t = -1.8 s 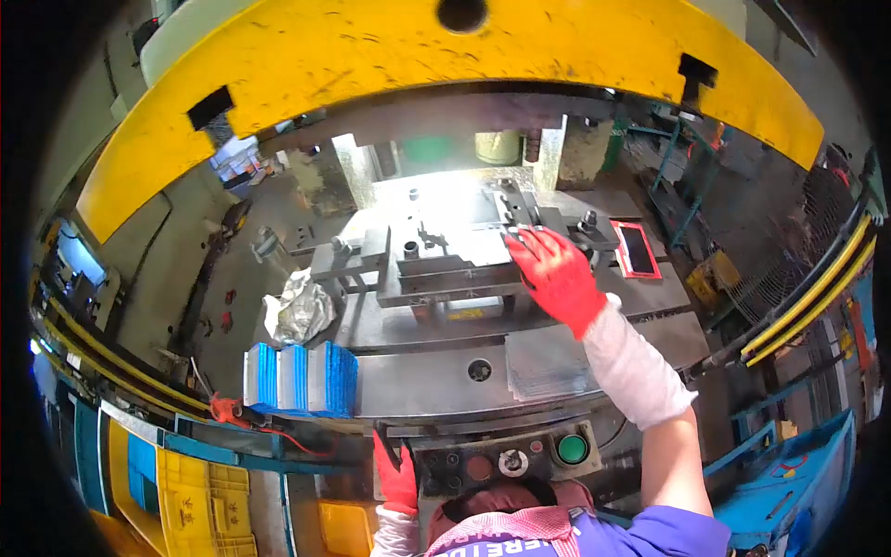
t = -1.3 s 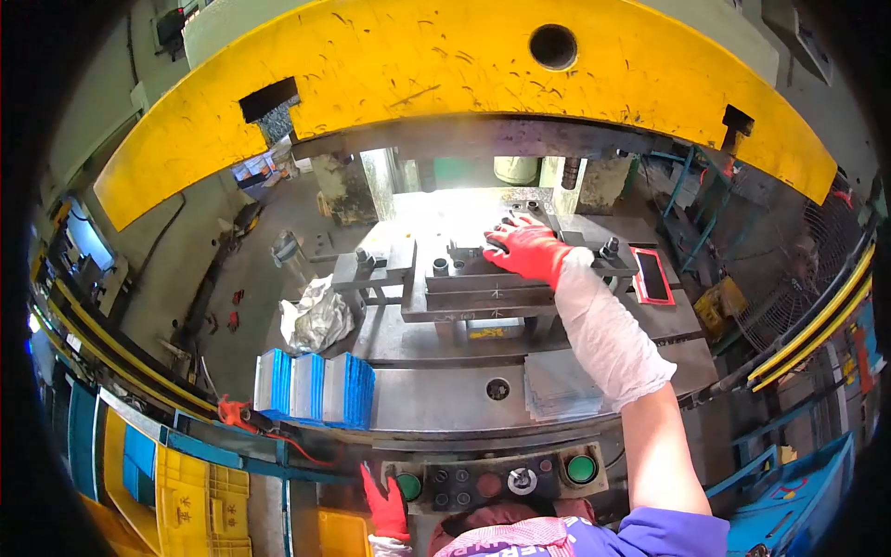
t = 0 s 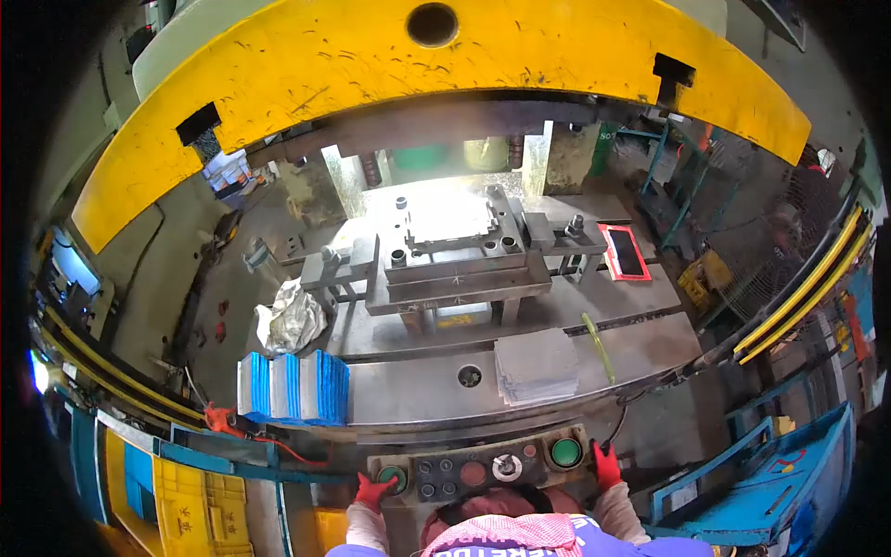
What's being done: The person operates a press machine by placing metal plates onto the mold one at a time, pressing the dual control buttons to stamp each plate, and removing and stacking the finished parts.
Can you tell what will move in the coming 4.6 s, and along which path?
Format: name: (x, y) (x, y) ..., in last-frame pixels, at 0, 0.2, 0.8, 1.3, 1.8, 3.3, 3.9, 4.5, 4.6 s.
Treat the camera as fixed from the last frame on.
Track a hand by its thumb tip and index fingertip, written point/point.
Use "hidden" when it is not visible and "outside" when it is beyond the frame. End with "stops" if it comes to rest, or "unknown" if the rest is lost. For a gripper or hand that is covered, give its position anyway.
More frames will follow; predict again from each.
metal plate with blue film: (448, 219) (448, 219) (448, 219) (448, 219) hidden (446, 217) (415, 381) stops
left hand: (391, 480)/(367, 475) (392, 480)/(368, 472) (396, 483)/(360, 469) (397, 483)/(359, 471) (396, 481)/(359, 469) (407, 147)/(424, 139) (409, 401)/(381, 360) unknown
right hand: (595, 445)/(607, 441) (572, 452)/(589, 443) (568, 454)/(581, 446) (565, 456)/(585, 449) (565, 454)/(586, 449) (532, 399)/(540, 363) (528, 398)/(533, 363) (552, 383)/(524, 328) (553, 380)/(522, 328)

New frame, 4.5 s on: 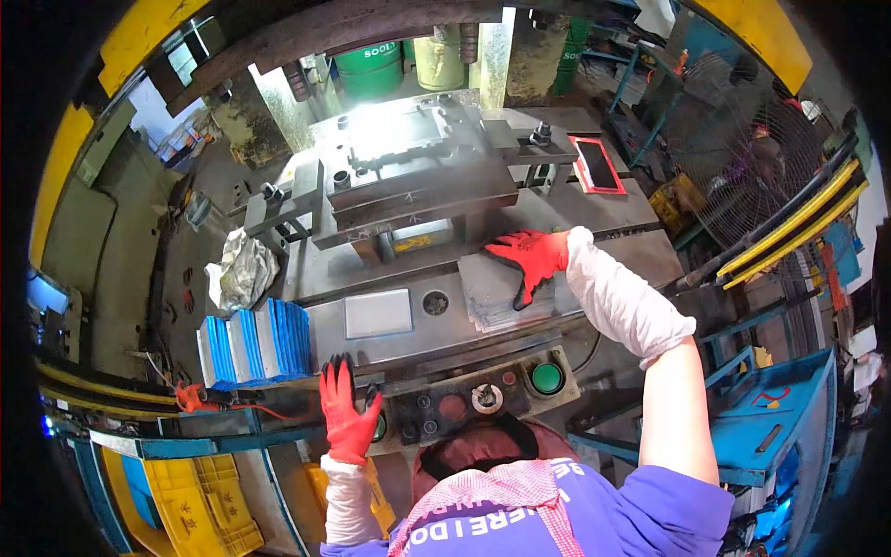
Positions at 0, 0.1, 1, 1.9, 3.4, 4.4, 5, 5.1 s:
metal plate with blue film: (498, 281) (498, 281) (498, 275) (393, 137) (385, 139) (400, 135) stops
right hand: (527, 305)/(490, 245) (528, 302)/(488, 245) (533, 296)/(519, 272) (407, 161)/(400, 136) (381, 155)/(383, 136) (553, 378)/(577, 368) (547, 378)/(571, 364) (547, 382)/(572, 362)

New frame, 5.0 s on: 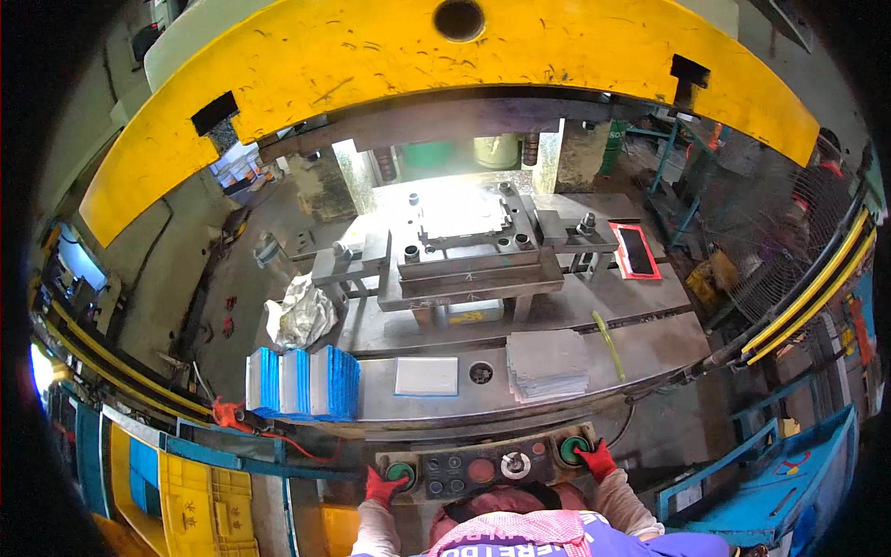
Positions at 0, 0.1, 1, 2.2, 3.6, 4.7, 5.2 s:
metal plate with blue film: (462, 213) (462, 213) (462, 213) (462, 213) (457, 348) (431, 375) (425, 376)
right hand: (574, 451)/(599, 439) (574, 455)/(600, 438) (571, 453)/(593, 442) (617, 405)/(660, 377) (588, 397)/(598, 363) (573, 387)/(576, 333) (562, 380)/(540, 325)

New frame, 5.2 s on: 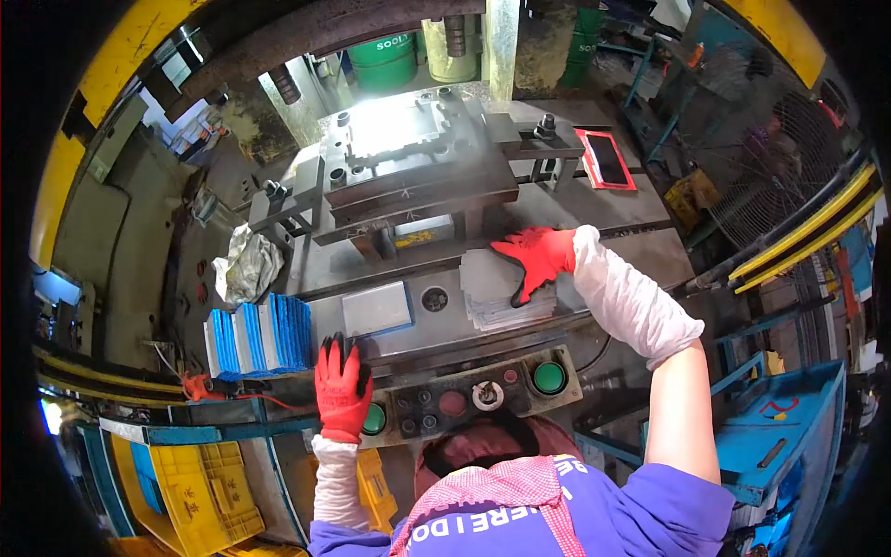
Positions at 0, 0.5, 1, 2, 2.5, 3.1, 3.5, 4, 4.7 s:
metal plate with blue film: (500, 278) (498, 271) (383, 125) (402, 130) (402, 130) (402, 130) hidden hidden (395, 279)
left hand: (365, 376)/(354, 346) (369, 403)/(353, 377) (353, 429)/(331, 409) (370, 414)/(344, 411) (379, 417)/(346, 408) (381, 418)/(343, 407) (380, 418)/(343, 407) (378, 416)/(342, 404) (434, 347)/(413, 294)
right hand: (523, 305)/(496, 243) (527, 288)/(513, 265) (405, 149)/(394, 121) (545, 248)/(557, 199) (557, 384)/(571, 359) (548, 380)/(577, 360) (548, 379)/(577, 359) (547, 378)/(575, 359) (575, 310)/(617, 269)

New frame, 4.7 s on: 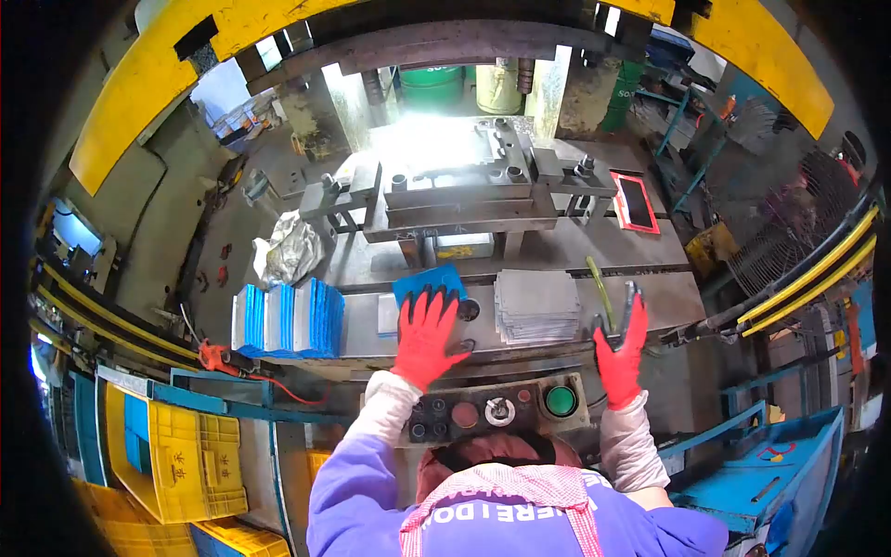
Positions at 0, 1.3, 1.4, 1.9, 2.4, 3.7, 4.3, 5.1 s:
metal plate with blue film: (429, 288) (405, 283) (404, 290) (414, 302) (408, 303) hidden (415, 316) (415, 316)
red and black work glove: hidden hidden hidden hidden hidden (448, 354) (374, 350) (351, 349)
left hand: (464, 351)/(454, 297) (399, 301)/(400, 277) (396, 309)/(404, 291) (406, 336)/(416, 315) (407, 335)/(411, 318) (383, 305)/(388, 288) (358, 297)/(355, 280) (351, 300)/(348, 277)
right hand: (597, 329)/(637, 295) (565, 361)/(583, 325) stops

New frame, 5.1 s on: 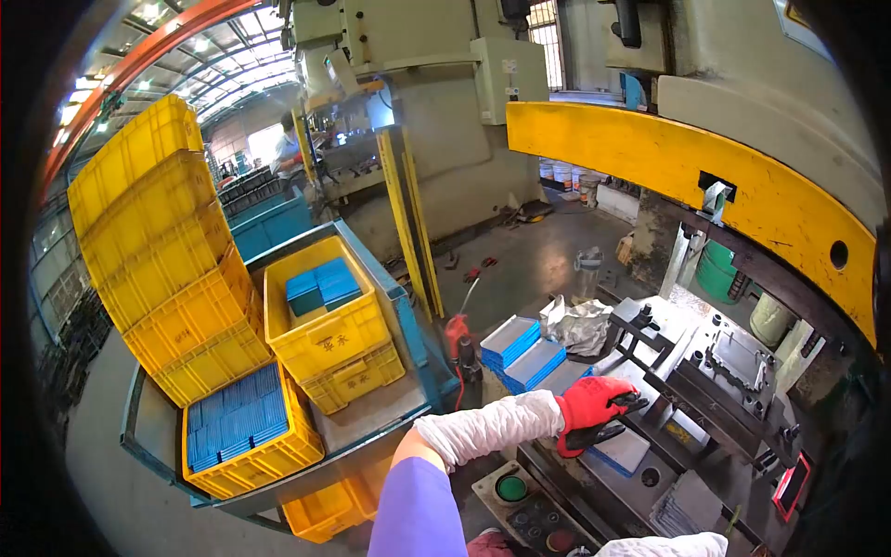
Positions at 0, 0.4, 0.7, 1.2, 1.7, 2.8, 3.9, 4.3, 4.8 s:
red and black work glove: (589, 436) (591, 447) (592, 448) (596, 426) (595, 438) (617, 473) (667, 448) (685, 434) (667, 465)
left hand: (623, 408)/(633, 393) (624, 430)/(639, 412) (625, 429)/(638, 415) (628, 413)/(640, 394) (625, 425)/(636, 411) (624, 472)/(641, 456) (684, 442)/(704, 422) (681, 438)/(705, 417) (676, 460)/(699, 443)

